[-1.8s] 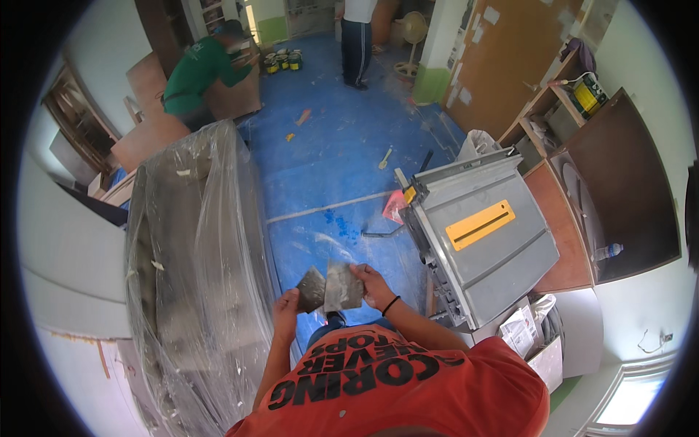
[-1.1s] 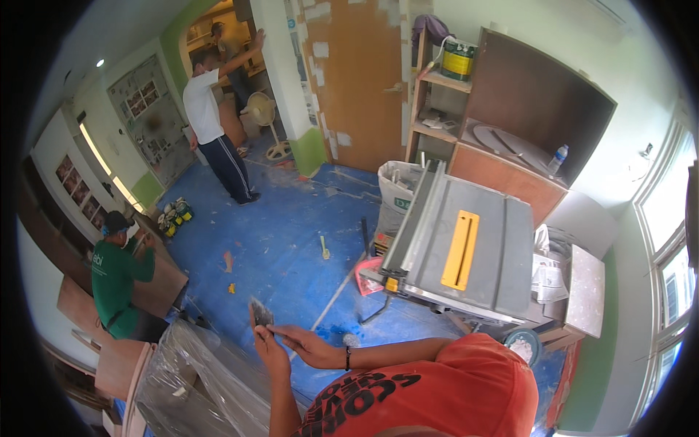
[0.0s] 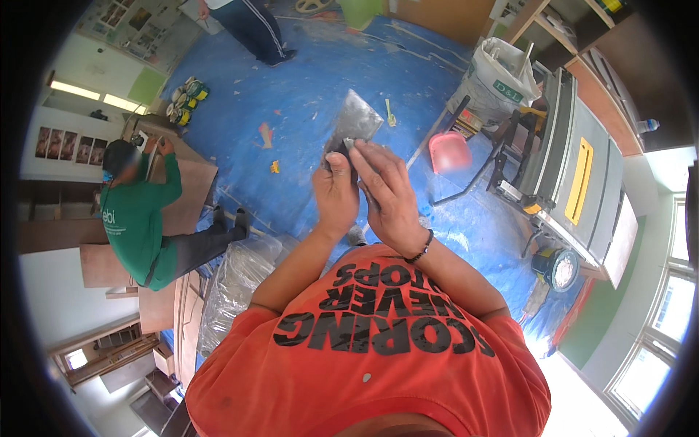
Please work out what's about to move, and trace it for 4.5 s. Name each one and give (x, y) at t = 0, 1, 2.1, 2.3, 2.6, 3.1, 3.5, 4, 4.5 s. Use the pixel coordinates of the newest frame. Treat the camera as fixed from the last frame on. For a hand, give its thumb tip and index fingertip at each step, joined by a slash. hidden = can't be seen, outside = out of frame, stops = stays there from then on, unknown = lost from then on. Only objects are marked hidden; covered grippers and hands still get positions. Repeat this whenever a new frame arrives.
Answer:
large metal scraper blade with dark grip: (353, 125) (449, 147) (412, 154) (414, 154) (397, 169) (446, 109) (449, 114) (434, 126) (390, 156)
small dark metal scraper blade: (353, 153) (458, 214) (434, 204) (427, 195) (333, 131) (388, 180) (388, 179) (385, 178) (339, 126)
left hand: (330, 151)/(347, 126) (452, 236)/(475, 218) (420, 221)/(445, 194) (406, 204)/(436, 182) (340, 143)/(346, 118) (408, 203)/(414, 168) (394, 199)/(415, 166) (394, 192)/(406, 166) (345, 164)/(361, 116)
right hand: (369, 181)/(354, 148) (451, 118)/(395, 117) (405, 146)/(368, 150) (408, 151)/(374, 154) (400, 141)/(393, 139) (483, 97)/(474, 72) (506, 108)/(473, 64) (473, 125)/(440, 79) (424, 137)/(395, 107)

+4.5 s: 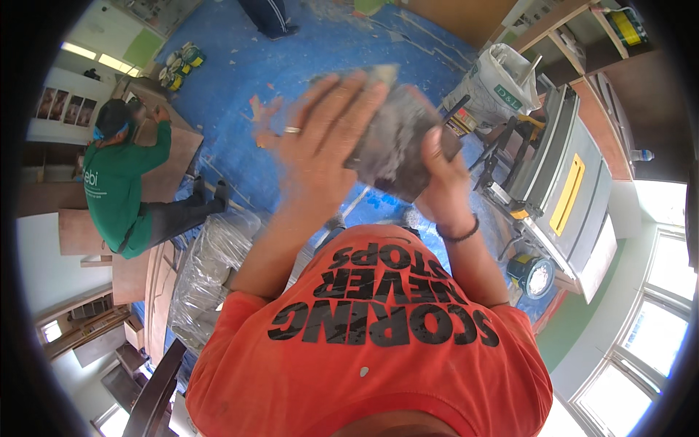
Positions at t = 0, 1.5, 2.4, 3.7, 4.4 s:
large metal scraper blade with dark grip: (399, 140) (451, 102) (462, 105) (444, 108) (434, 106)
small dark metal scraper blade: (352, 101) (384, 148) (383, 148) (376, 152) (382, 144)
left hand: (350, 141)/(377, 93) (390, 164)/(411, 133) (392, 165)/(410, 136) (387, 165)/(405, 142) (388, 161)/(408, 133)
right hand: (438, 125)/(409, 92) (501, 113)/(458, 79) (524, 116)/(468, 72) (479, 112)/(440, 85) (464, 111)/(417, 91)

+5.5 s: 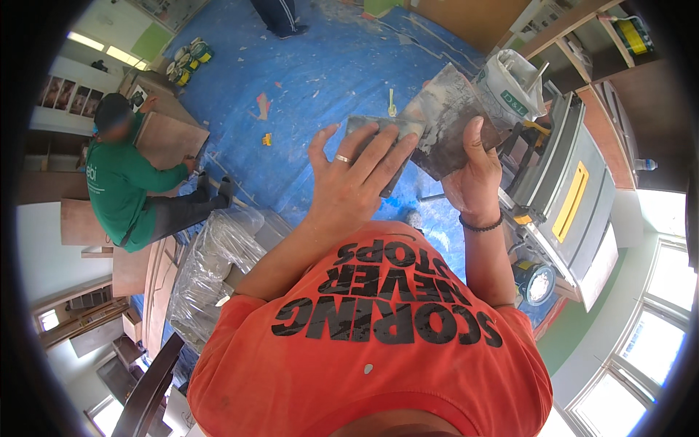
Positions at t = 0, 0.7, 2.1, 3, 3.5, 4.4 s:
large metal scraper blade with dark grip: (448, 120) (433, 134) (341, 95) (441, 129) (358, 97) (255, 149)
small dark metal scraper blade: (381, 150) (370, 145) (399, 142) (418, 174) (345, 119) (257, 154)
left hand: (374, 169)/(409, 138) (362, 164)/(394, 131) (314, 81)/(351, 86) (409, 143)/(417, 143) (338, 94)/(339, 98) (240, 153)/(247, 162)
right hand: (478, 116)/(450, 92) (464, 127)/(440, 104) (395, 189)/(385, 167) (460, 125)/(447, 113) (358, 96)/(359, 96) (388, 86)/(389, 88)

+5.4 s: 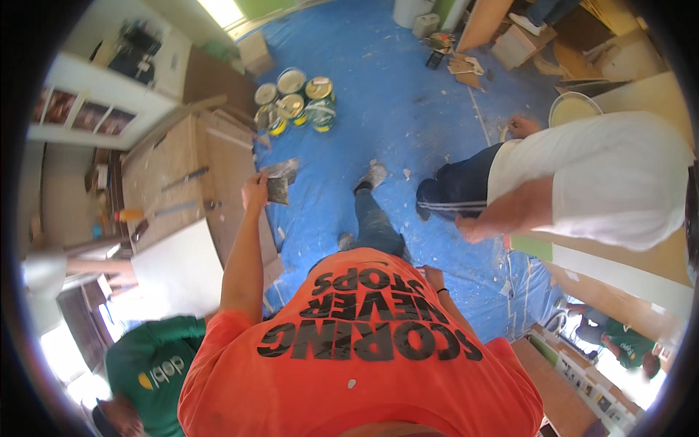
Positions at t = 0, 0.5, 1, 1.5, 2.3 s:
large metal scraper blade with dark grip: (281, 178) (312, 77) (339, 14) (381, 16) (482, 25)
small dark metal scraper blade: (277, 190) (305, 85) (331, 18) (374, 16) (477, 19)
left hand: (266, 177)/(264, 179) (269, 166)/(266, 176) (332, 8)/(328, 11) (383, 6)/(374, 9) (484, 13)/(478, 13)
right hand: (419, 268)/(415, 267) (406, 201)/(402, 208) (428, 139)/(421, 140) (429, 128)/(423, 131) (565, 71)/(562, 72)

